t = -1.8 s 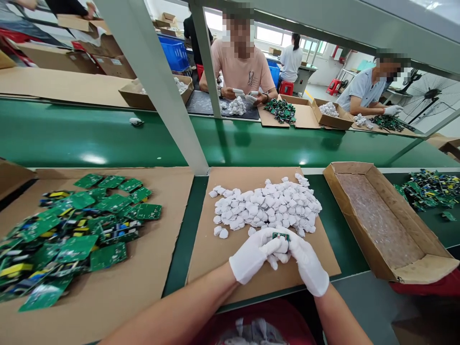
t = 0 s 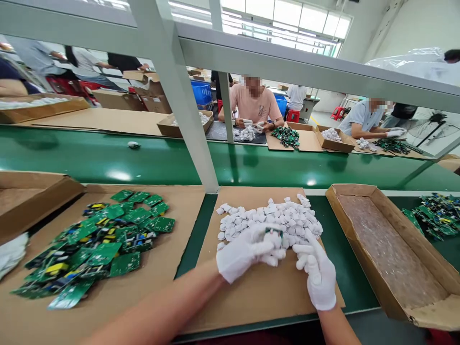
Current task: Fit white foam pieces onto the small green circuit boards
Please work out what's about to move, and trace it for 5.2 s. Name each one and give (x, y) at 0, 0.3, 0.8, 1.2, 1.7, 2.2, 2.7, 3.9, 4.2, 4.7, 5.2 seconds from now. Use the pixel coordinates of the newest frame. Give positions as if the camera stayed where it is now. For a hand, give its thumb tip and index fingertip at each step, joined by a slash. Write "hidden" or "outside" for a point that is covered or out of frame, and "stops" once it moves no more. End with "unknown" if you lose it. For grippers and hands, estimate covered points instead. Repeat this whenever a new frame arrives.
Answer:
small green circuit board: (274, 235) (242, 214) (195, 182) stops
small green circuit board: hidden hidden hidden hidden (183, 206) (288, 267) (292, 273) (289, 269) stops
white foam piece: (273, 241) (242, 216) (198, 180) stops
left hand: (277, 238)/(281, 229) (257, 178)/(254, 171) (217, 205)/(225, 198) (153, 235)/(164, 219) (185, 209)/(192, 207) (282, 264)/(285, 261) (286, 273)/(294, 259) (286, 276)/(290, 268) (284, 275)/(292, 259) (284, 273)/(292, 259) (285, 264)/(291, 262)

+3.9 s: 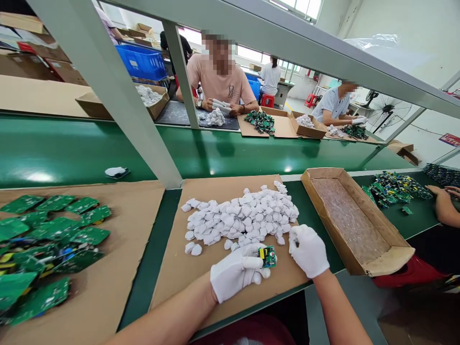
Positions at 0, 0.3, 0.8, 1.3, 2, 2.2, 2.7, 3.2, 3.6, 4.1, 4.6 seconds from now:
small green circuit board: (267, 256) (266, 256) (266, 256) (266, 257) (266, 248) (265, 249) (264, 249) (263, 245) (259, 247) (265, 246) (264, 249)
left hand: (265, 263)/(269, 254) (263, 263)/(271, 246) (263, 261)/(271, 246) (264, 252)/(270, 249) (264, 250)/(271, 245) (265, 248)/(271, 245) (270, 255)/(274, 252) (269, 251)/(273, 252) (270, 251)/(266, 256) (261, 244)/(270, 253) (270, 255)/(275, 257)
right hand: (294, 238)/(292, 237) (305, 233)/(300, 227) (285, 279)/(287, 248) (283, 287)/(289, 249) (303, 251)/(299, 238) (287, 259)/(288, 246) (277, 262)/(272, 253) (271, 257)/(270, 242) (262, 259)/(261, 247) (260, 254)/(261, 237) (264, 248)/(259, 239)

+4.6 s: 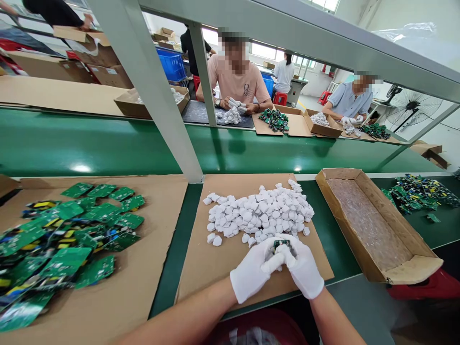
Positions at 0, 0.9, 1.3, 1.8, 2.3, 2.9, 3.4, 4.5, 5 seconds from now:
small green circuit board: (281, 245) (275, 255) (277, 254) (280, 238) (277, 242) (280, 242) (281, 243) (235, 160) (221, 165)
white foam piece: hidden hidden (280, 249) (279, 247) (279, 251) (280, 251) (281, 251) hidden (220, 162)
left hand: (288, 251)/(291, 253) (277, 245)/(282, 244) (281, 247)/(283, 244) (284, 244)/(293, 243) (288, 247)/(295, 248) (283, 246)/(294, 245) (290, 253)/(297, 250) (240, 159)/(238, 157) (234, 179)/(236, 172)
right hand: (280, 244)/(274, 236) (280, 250)/(277, 231) (281, 251)/(275, 230) (284, 245)/(275, 233) (282, 242)/(270, 237) (275, 251)/(272, 240) (285, 242)/(271, 241) (306, 229)/(304, 223) (309, 227)/(308, 218)

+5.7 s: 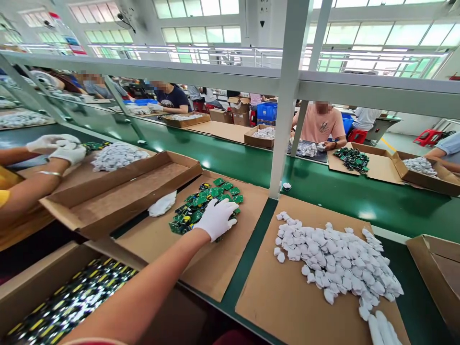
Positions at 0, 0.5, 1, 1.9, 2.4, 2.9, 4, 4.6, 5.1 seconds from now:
small green circuit board: hidden hidden (238, 217) (328, 268) (341, 282) (341, 282) (338, 281) (334, 278) (341, 283)
left hand: (234, 220)/(239, 210) (242, 212)/(246, 204) (245, 217)/(239, 215) (332, 268)/(339, 264) (341, 277)/(355, 288) (346, 292)/(348, 283) (348, 292)/(357, 293) (354, 295)/(351, 302) (353, 294)/(355, 308)

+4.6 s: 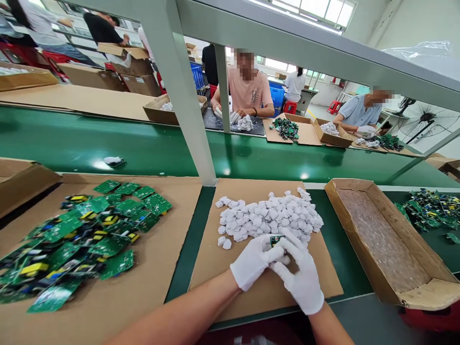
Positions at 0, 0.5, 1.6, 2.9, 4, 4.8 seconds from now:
left hand: (290, 250)/(290, 255) (289, 249)/(293, 258) (291, 256)/(296, 256) (286, 255)/(289, 253) (287, 248)/(297, 246) (285, 246)/(297, 250)
right hand: (279, 259)/(281, 238) (286, 253)/(286, 229) (285, 265)/(286, 237) (286, 252)/(281, 232) (278, 253)/(274, 242) (280, 254)/(275, 243)

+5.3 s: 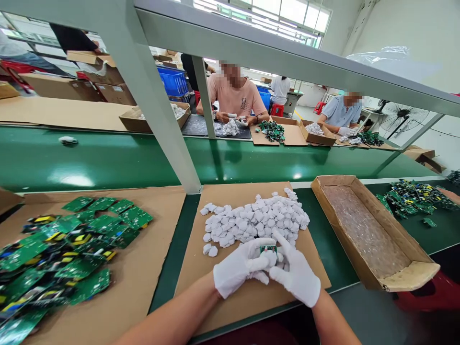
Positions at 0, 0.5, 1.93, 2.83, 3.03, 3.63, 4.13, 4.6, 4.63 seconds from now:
small green circuit board: (270, 250) hidden (172, 182) stops
small green circuit board: hidden hidden hidden (275, 245) (274, 250) (276, 257) (272, 255) stops
white foam piece: (269, 258) hidden (170, 180) stops
right hand: (273, 264)/(274, 236) (303, 226)/(301, 219) (315, 238)/(314, 224) (294, 291)/(297, 258) (296, 287)/(302, 255) (316, 272)/(309, 260) (283, 261)/(286, 255) (282, 265)/(283, 258) (282, 266)/(283, 257)

